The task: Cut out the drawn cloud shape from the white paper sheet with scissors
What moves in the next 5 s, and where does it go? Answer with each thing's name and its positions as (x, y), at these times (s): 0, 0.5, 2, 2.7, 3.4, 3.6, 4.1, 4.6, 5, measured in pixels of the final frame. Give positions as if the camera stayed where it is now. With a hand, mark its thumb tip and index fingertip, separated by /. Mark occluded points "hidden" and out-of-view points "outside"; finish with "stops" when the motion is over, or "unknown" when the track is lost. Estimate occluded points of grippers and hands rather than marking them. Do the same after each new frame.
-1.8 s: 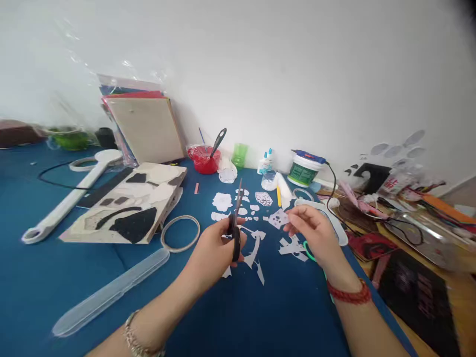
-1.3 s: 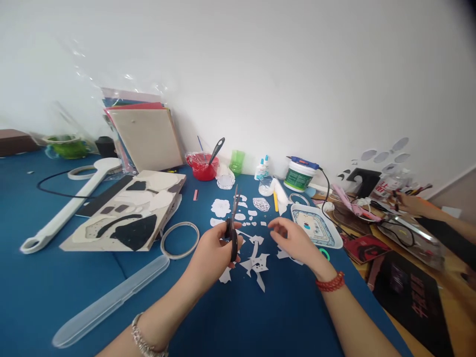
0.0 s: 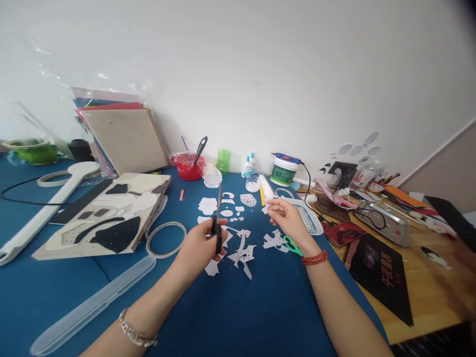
black-handled scissors: (217, 221) (216, 221) (215, 220) (215, 221) (222, 230) (227, 235) (220, 230) (208, 219) (208, 220)
white paper scrap with small holes: (243, 255) (243, 255) (243, 255) (242, 254) (244, 234) (245, 244) (234, 247) (224, 232) (224, 230)
tiny white paper square: (265, 209) (274, 207) (251, 213) (250, 214) stops
left hand: (233, 229)/(228, 223) (234, 228)/(228, 224) (232, 226)/(228, 222) (227, 229)/(225, 223) (240, 231)/(237, 233) (246, 241)/(241, 237) (237, 237)/(233, 229) (226, 223)/(220, 219) (227, 221)/(222, 218)
right hand: (270, 210)/(266, 204) (287, 201)/(281, 188) (252, 214)/(250, 207) (257, 264)/(244, 252) (257, 232)/(249, 234) (253, 238)/(242, 239) (246, 250)/(235, 249) (252, 225)/(252, 213) (253, 226)/(250, 216)

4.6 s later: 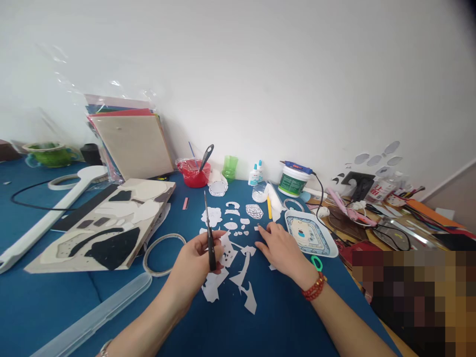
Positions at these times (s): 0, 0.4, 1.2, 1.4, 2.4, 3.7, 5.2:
black-handled scissors: (210, 236) (210, 237) (226, 252) (224, 250) (215, 240) (177, 212) (229, 249)
white paper scrap with small holes: (227, 255) (226, 254) (243, 267) (244, 267) (219, 253) (190, 224) (234, 276)
left hand: (229, 243)/(223, 235) (230, 241)/(225, 234) (245, 263)/(241, 253) (246, 258)/(242, 252) (233, 249)/(230, 239) (202, 218)/(196, 208) (237, 262)/(239, 253)
right hand: (258, 241)/(258, 227) (259, 242)/(256, 230) (246, 260)/(252, 260) (247, 259)/(250, 260) (256, 213)/(261, 214) (285, 211)/(281, 215) (236, 263)/(240, 272)

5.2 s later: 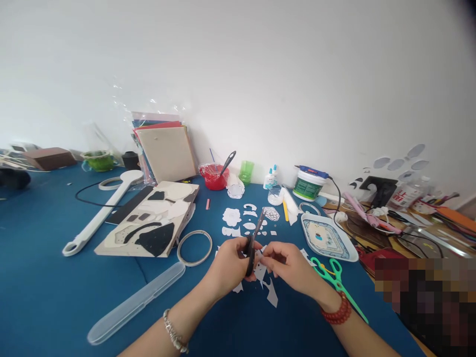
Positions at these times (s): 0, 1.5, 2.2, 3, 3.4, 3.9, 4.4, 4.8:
black-handled scissors: (252, 244) (254, 241) (250, 236) (241, 223) (249, 225) (248, 229) (248, 231) (237, 226)
white paper scrap with small holes: (260, 266) (268, 244) (264, 245) (266, 249) (242, 276) stops
jagged white paper scrap: (301, 259) (301, 259) (301, 259) (301, 259) (301, 259) (303, 261) (310, 227) (263, 268)
left hand: (261, 255)/(261, 248) (264, 251)/(260, 251) (262, 244)/(257, 244) (251, 230)/(244, 228) (254, 231)/(247, 230) (255, 233)/(249, 232) (258, 235)/(254, 235) (250, 228)/(245, 228)
right hand: (259, 256)/(263, 265) (266, 247)/(263, 253) (268, 246)/(264, 266) (273, 245)/(273, 257) (310, 247)/(305, 239) (305, 265)/(295, 256) (311, 236)/(308, 254) (296, 271)/(279, 263)

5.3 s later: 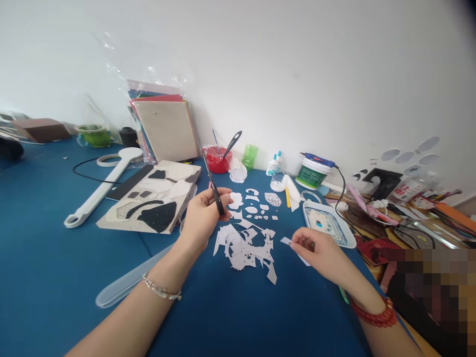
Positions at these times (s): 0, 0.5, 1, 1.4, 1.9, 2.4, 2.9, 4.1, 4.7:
black-handled scissors: (216, 191) (261, 230) (282, 243) (323, 237) (309, 252) (310, 260) stops
white paper strip with cut holes: (295, 249) (261, 269) stops
left hand: (234, 195)/(231, 194) (262, 246)/(264, 244) (268, 268)/(279, 265) (270, 264)/(296, 255) unknown
right hand: (291, 243)/(293, 250) (259, 246)/(254, 212) (268, 253)/(257, 233) (310, 233)/(307, 237) (305, 247)/(308, 253) (297, 224)/(296, 227) (263, 195)/(265, 193) (274, 194)/(277, 193) (280, 191)/(278, 199)

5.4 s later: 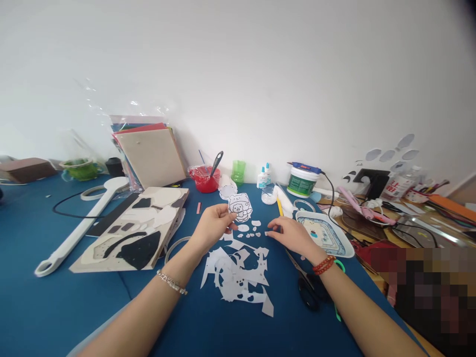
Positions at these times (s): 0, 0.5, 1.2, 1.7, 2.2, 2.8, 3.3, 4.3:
paper cutout with cartoon drawing: (240, 207) (250, 214) (251, 217) (243, 220) (242, 219) (243, 220) (256, 234) (259, 233)
left hand: (239, 212)/(238, 217) (248, 220)/(248, 223) (246, 225)/(248, 226) (240, 227)/(240, 225) (242, 225)/(240, 228) (240, 220)/(242, 228) (252, 223)/(253, 234) (256, 229)/(258, 226)
right hand: (269, 231)/(269, 230) (268, 232)/(271, 232) (268, 233)/(271, 232) (268, 234)/(272, 235) (269, 236)/(271, 235) (272, 228)/(270, 230) (264, 239)/(262, 239) (266, 235)/(264, 225)

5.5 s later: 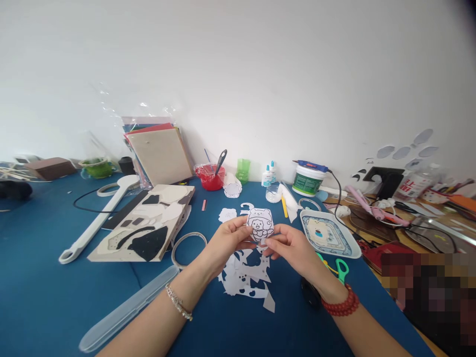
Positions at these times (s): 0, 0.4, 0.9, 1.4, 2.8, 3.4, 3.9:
paper cutout with cartoon drawing: (260, 225) (263, 224) (262, 223) (260, 220) (296, 209) (279, 231) (244, 230)
left hand: (258, 225)/(262, 221) (267, 246)/(268, 228) (268, 244)/(265, 233) (255, 232)/(254, 231) (253, 233)/(255, 229) (250, 225)/(248, 220) (249, 222)/(245, 230)
right hand: (264, 239)/(263, 236) (265, 238)/(265, 237) (265, 236)/(267, 240) (268, 235)/(267, 235) (303, 209)/(303, 212) (284, 223)/(284, 228) (293, 219)/(285, 220)

